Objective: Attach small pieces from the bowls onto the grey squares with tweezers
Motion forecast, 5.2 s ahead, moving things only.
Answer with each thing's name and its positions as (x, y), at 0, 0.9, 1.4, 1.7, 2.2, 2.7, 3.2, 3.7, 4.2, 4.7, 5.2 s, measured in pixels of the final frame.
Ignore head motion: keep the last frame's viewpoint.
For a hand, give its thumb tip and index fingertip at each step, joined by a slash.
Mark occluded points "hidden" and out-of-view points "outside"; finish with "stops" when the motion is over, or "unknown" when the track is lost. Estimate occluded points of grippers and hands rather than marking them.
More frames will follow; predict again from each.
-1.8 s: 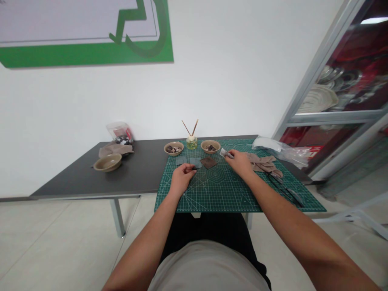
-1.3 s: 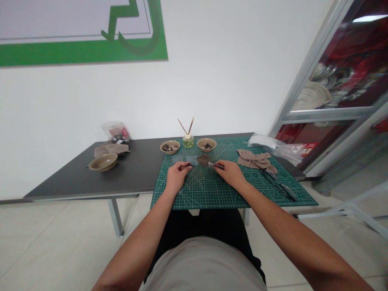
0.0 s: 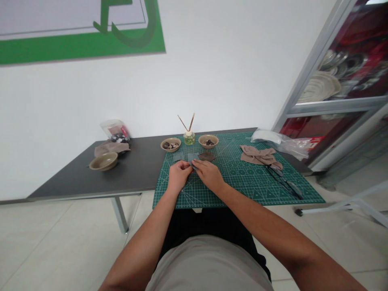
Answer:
small black-handled metal tool: (193, 165) (194, 166) (195, 165) (196, 165) (201, 164) (199, 164) (194, 166) (194, 167) (194, 167) (195, 167) (197, 165)
right hand: (197, 169)/(190, 162) (197, 170)/(190, 161) (198, 170)/(191, 161) (198, 169)/(193, 161) (201, 165)/(198, 159) (201, 166)/(196, 161) (197, 171)/(190, 164) (198, 171)/(190, 164) (198, 171)/(190, 164) (199, 171)/(190, 162) (200, 169)/(192, 161)

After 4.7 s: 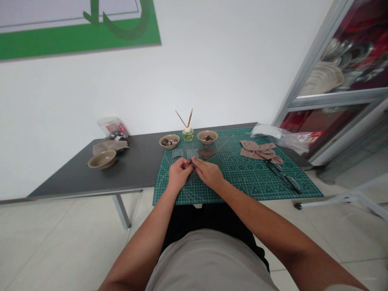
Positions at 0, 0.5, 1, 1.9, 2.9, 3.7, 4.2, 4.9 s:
left hand: (193, 165)/(191, 167) (193, 164)/(188, 164) (193, 166)/(191, 166) (192, 166)/(190, 165) (191, 164)/(187, 164) (194, 163)/(191, 160) stops

